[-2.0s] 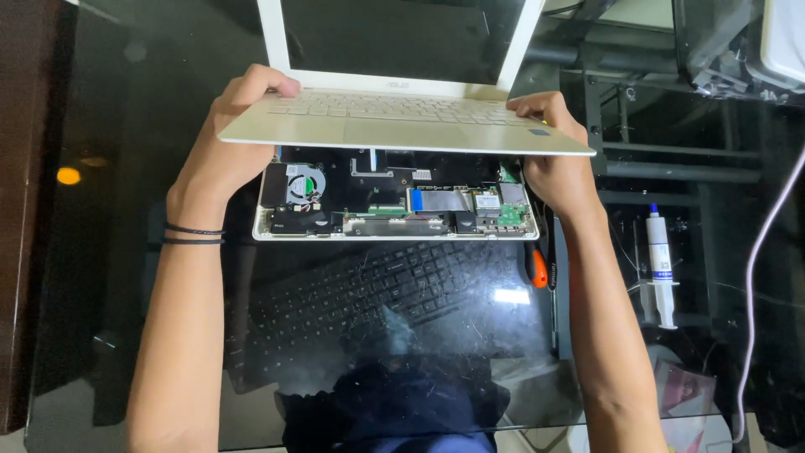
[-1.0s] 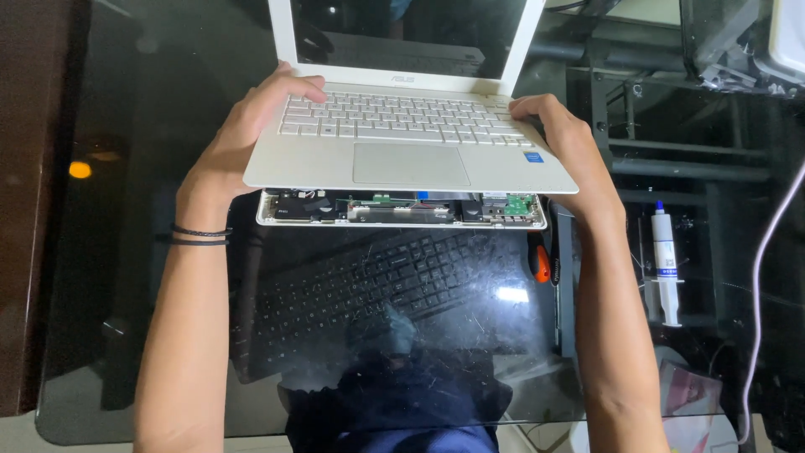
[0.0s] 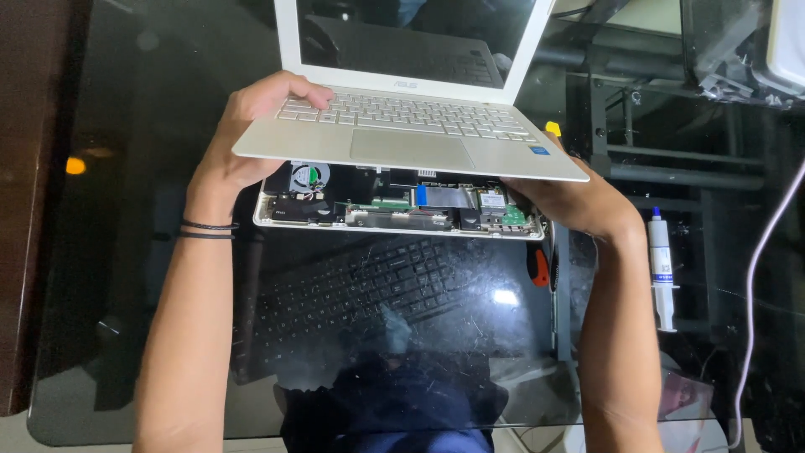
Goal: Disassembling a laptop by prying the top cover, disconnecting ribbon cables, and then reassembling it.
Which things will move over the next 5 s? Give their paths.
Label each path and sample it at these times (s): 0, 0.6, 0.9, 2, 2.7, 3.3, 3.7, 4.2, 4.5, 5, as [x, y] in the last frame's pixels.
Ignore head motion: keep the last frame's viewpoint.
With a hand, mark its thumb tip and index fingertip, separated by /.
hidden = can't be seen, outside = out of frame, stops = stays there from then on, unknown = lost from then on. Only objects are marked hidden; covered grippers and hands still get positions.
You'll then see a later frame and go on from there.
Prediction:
white keyboard top cover: [410, 133] [418, 121] [422, 111] stops
white laptop body with screen: [400, 186] [407, 171] [407, 159] [406, 151] [404, 151] [398, 156] [397, 163] [395, 157] [394, 153] [394, 149]
left hand: [307, 136]/[318, 110] [329, 134]/[323, 107] [325, 115]/[324, 101] [289, 109]/[321, 102] [306, 99]/[311, 94] [292, 98]/[333, 121] [284, 99]/[336, 123] [350, 223]/[338, 139] [352, 221]/[336, 132] [351, 218]/[337, 127]
right hand: [507, 179]/[498, 162] [518, 171]/[543, 201] [523, 174]/[513, 146] [430, 208]/[446, 135] [429, 193]/[454, 143] [413, 237]/[416, 191] [429, 241]/[410, 184] [430, 215]/[427, 176] [406, 227]/[388, 196] [404, 208]/[385, 180]

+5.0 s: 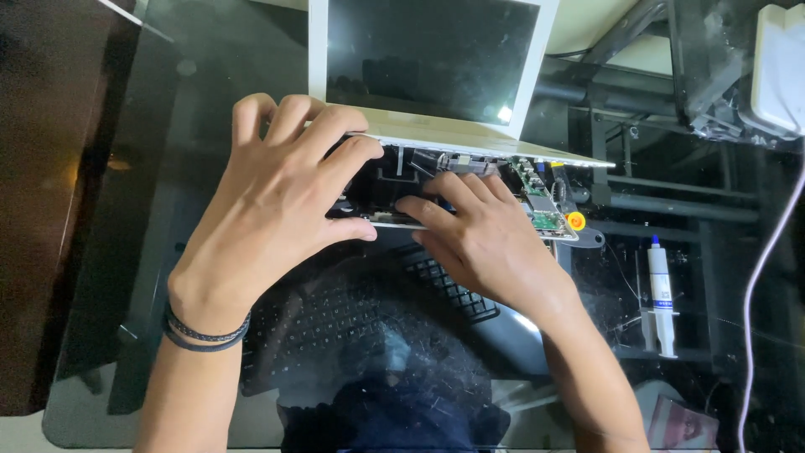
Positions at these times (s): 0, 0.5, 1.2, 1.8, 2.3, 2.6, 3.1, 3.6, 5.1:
white keyboard top cover: [440, 140] [439, 139] [439, 139] [438, 140] [442, 129] stops
white laptop body with screen: [415, 174] [414, 174] [407, 176] [409, 175] [404, 170] stops
narrow white ribbon cable: [400, 161] [400, 161] [400, 161] [400, 161] [400, 161] [400, 161] [406, 149] [416, 157] [418, 160]
wide black ribbon cable: [426, 164] [426, 164] [426, 164] [426, 164] [429, 148] [431, 143] stops
left hand: [371, 235]/[366, 153] [372, 235]/[366, 150] [372, 237]/[366, 149] [372, 238]/[367, 153] [374, 237]/[364, 129] [370, 236]/[366, 118] [372, 232]/[367, 118] [372, 230]/[365, 121] [373, 229]/[358, 119]
right hand: [420, 228]/[404, 202] [424, 224]/[418, 201] [402, 197]/[436, 204] [445, 207]/[440, 187] [415, 178]/[433, 189] [396, 167]/[382, 166] [402, 171]/[393, 169] [412, 182]/[411, 181] [414, 195]/[416, 199]

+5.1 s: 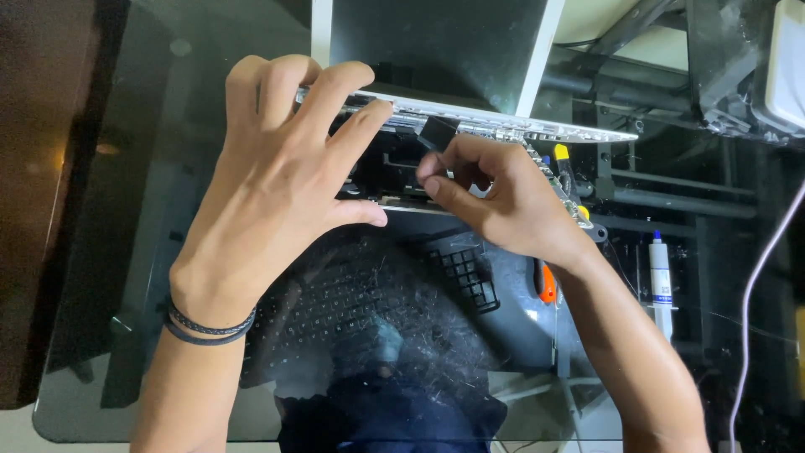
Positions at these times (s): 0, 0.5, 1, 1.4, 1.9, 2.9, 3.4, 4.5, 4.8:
narrow white ribbon cable: [430, 148] [410, 143] [410, 143] [423, 148] [429, 149] [432, 151] [430, 152] [411, 163] [407, 163]
wide black ribbon cable: [438, 132] [444, 131] [437, 137] [421, 137] stops
right hand: [424, 185]/[425, 189] [424, 164]/[434, 175] [414, 161]/[414, 164] [421, 168]/[421, 175] [425, 175]/[427, 180] [430, 182]/[442, 188] [431, 173]/[443, 183] [421, 183]/[433, 182] [417, 181]/[424, 185]

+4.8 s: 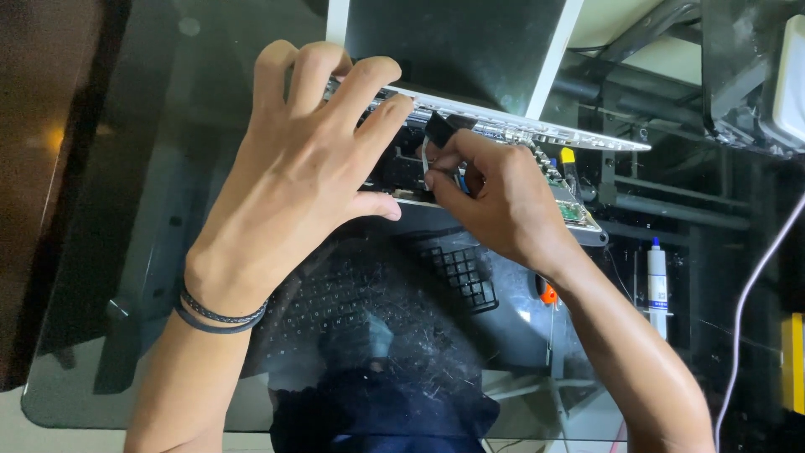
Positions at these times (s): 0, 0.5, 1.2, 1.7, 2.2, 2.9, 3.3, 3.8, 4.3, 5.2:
white laptop body with screen: [418, 154] [416, 153] [416, 154] [417, 155] [417, 156] [417, 156] [420, 155] [417, 154] [414, 158] [432, 166]
left hand: [398, 204]/[380, 103] [398, 208]/[379, 103] [398, 208]/[382, 105] [395, 209]/[381, 103] [395, 210]/[381, 104] [398, 211]/[378, 103] [393, 211]/[385, 103] [392, 207]/[375, 106] [391, 212]/[374, 109] [388, 216]/[380, 133]
right hand: [431, 176]/[438, 180] [430, 176]/[439, 180] [423, 185]/[434, 181] [426, 182]/[444, 179] [427, 182]/[438, 176] [424, 183]/[439, 178] [423, 186]/[440, 177] [421, 185]/[439, 177] [426, 188]/[428, 172] [472, 187]/[461, 167]

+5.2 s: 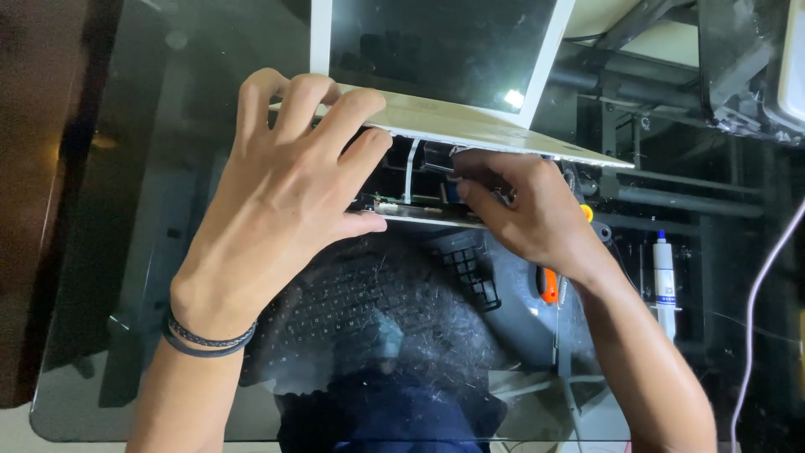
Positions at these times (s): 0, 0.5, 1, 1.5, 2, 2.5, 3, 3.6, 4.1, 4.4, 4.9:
right hand: [463, 187]/[452, 167] [442, 199]/[424, 191] [439, 198]/[450, 212] [433, 199]/[434, 193] [435, 195]/[453, 199] [427, 194]/[455, 201] [452, 184]/[465, 208] [449, 163]/[438, 193] [448, 161]/[431, 158] [438, 168]/[437, 168] [444, 153]/[434, 176]

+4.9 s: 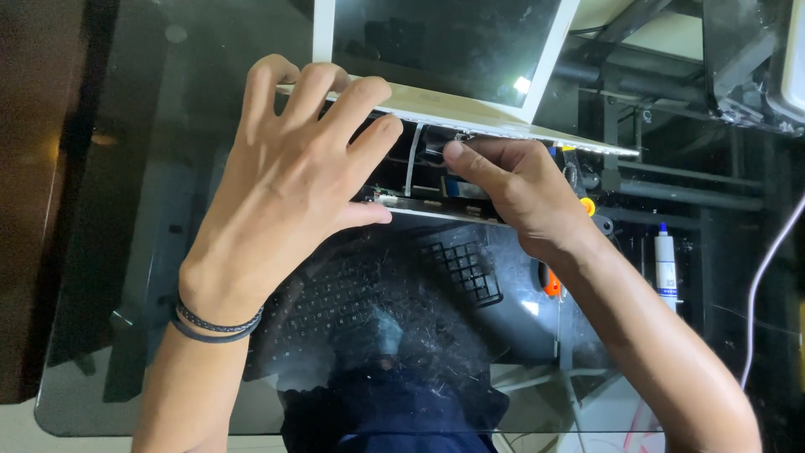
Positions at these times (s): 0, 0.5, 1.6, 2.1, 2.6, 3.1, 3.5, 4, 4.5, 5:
white keyboard top cover: [457, 116] [455, 118] [453, 122] [454, 125] [455, 127] [453, 130] [453, 126] [454, 128] [455, 129] [443, 140]
white laptop body with screen: [425, 157] [424, 158] [419, 161] [420, 162] [421, 165] [424, 167] [425, 164] [426, 165] [429, 168] [431, 194]
wide black ribbon cable: [438, 147] [437, 154] [437, 161] [437, 163] [438, 164] [440, 168] [438, 164] [438, 165] [438, 169] [432, 192]
left hand: [385, 209]/[378, 122] [385, 201]/[379, 124] [387, 202]/[378, 129] [390, 203]/[375, 131] [390, 205]/[376, 133] [394, 205]/[385, 145] [390, 185]/[383, 151] [396, 184]/[382, 159] [397, 183]/[380, 161] [395, 190]/[396, 175]
right hand: [448, 146]/[437, 169] [445, 157]/[442, 183] [435, 181]/[443, 193] [430, 190]/[445, 202] [428, 193]/[447, 206] [435, 198]/[455, 204] [429, 190]/[458, 202] [432, 190]/[453, 204] [438, 188]/[447, 205] [460, 225]/[454, 214]

